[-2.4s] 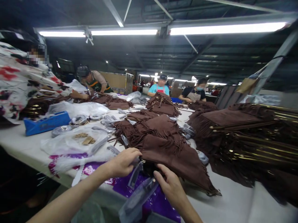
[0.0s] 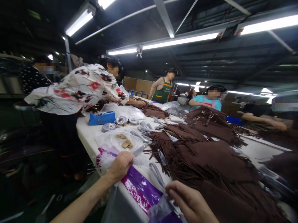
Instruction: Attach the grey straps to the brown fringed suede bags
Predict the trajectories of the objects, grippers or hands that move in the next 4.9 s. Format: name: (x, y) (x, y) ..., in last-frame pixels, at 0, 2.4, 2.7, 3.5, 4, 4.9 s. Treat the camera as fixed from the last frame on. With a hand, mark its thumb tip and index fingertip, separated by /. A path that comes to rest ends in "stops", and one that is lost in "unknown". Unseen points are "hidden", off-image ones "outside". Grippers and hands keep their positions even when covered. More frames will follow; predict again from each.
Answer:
left hand: (131, 161)/(135, 161) outside outside outside/(285, 198) unknown

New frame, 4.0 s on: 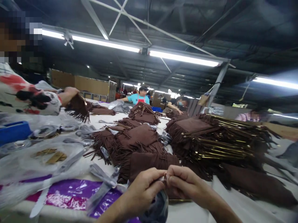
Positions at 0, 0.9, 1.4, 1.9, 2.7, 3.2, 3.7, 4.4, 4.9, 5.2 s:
brown fringed suede bag: (151, 170) (151, 170) (151, 170) (151, 170) (161, 173) (168, 172) (163, 170) (161, 169) stops
coiled grey strap: (157, 204) (152, 200) (154, 194) (156, 202) (192, 212) (181, 214) (171, 213) (167, 208) (165, 207) (160, 206)
left hand: (166, 184)/(174, 184) (152, 180)/(154, 188) (151, 177)/(155, 182) (156, 177)/(162, 187) (153, 196)/(158, 180) (149, 163)/(148, 168) (143, 160)/(142, 164) (144, 159)/(142, 162) (144, 158)/(140, 162) (142, 160)/(141, 163)
right hand: (168, 176)/(174, 187) (156, 164)/(159, 174) (155, 174)/(156, 184) (159, 183)/(158, 170) (203, 186)/(201, 190) (171, 190)/(170, 197) (152, 175)/(152, 184) (151, 177)/(151, 186) (151, 176)/(152, 185) (145, 172)/(147, 180)

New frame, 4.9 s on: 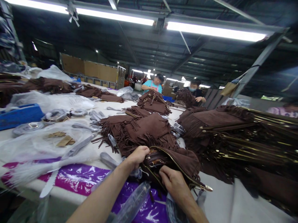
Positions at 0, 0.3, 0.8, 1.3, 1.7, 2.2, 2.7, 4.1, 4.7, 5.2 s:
brown fringed suede bag: (173, 166) (173, 166) (175, 172) (175, 171) (179, 170) (174, 167) (172, 168) (175, 170) (175, 169) (175, 167)
coiled grey strap: (177, 209) (171, 207) (172, 214) (174, 213) (159, 199) (155, 199) (155, 202) (158, 211) stops
left hand: (153, 151)/(149, 154) (150, 153)/(149, 155) (148, 165)/(151, 170) (150, 164)/(146, 168) (164, 162)/(165, 167) (160, 167)/(161, 172) (161, 171)/(161, 175) (162, 173)/(163, 179) (159, 176)/(161, 181) (162, 173)/(163, 180)
right hand: (161, 172)/(162, 182) (154, 167)/(156, 176) (154, 170)/(153, 178) (155, 168)/(153, 176) (168, 144)/(163, 144) (174, 153)/(168, 154) (164, 160)/(160, 161) (170, 173)/(165, 175) (167, 176)/(165, 183) (172, 187)/(167, 176)

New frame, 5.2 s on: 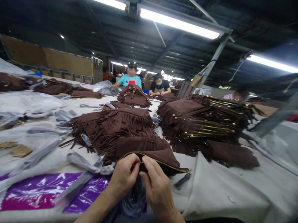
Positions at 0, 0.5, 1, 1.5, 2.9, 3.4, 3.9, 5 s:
brown fringed suede bag: (148, 155) (148, 158) (146, 158) (142, 155) hidden (76, 53) (126, 125) (126, 125)
coiled grey strap: (134, 199) (142, 192) hidden hidden hidden hidden hidden hidden
brown fringed suede bag: hidden hidden hidden hidden (145, 147) (145, 147) (145, 147) (152, 145)
left hand: (138, 163)/(139, 169) (123, 168)/(131, 161) (122, 179)/(130, 179) (152, 194)/(153, 186) unknown
right hand: (145, 174)/(142, 165) (143, 207)/(140, 198) (160, 183)/(152, 179) (191, 174)/(180, 169) unknown

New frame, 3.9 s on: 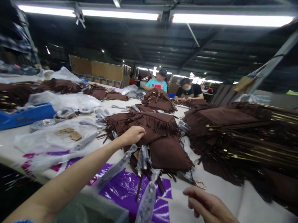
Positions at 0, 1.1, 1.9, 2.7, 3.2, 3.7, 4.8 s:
brown fringed suede bag: (168, 154) (177, 156) (191, 170) (199, 177) (184, 171) stops
left hand: (141, 135)/(144, 138) (145, 152)/(150, 152) outside (156, 163)/(152, 165) (99, 147)/(104, 149) (83, 157)/(86, 158) (89, 154)/(95, 154)

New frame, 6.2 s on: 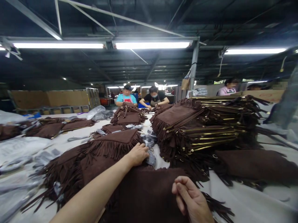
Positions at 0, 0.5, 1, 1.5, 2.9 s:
coiled grey strap: (150, 157) (136, 149) outside hidden hidden
left hand: (143, 159)/(147, 161) (130, 145)/(137, 146) outside/(89, 197) outside outside
right hand: (178, 183)/(176, 183) (167, 195)/(168, 196) outside outside outside

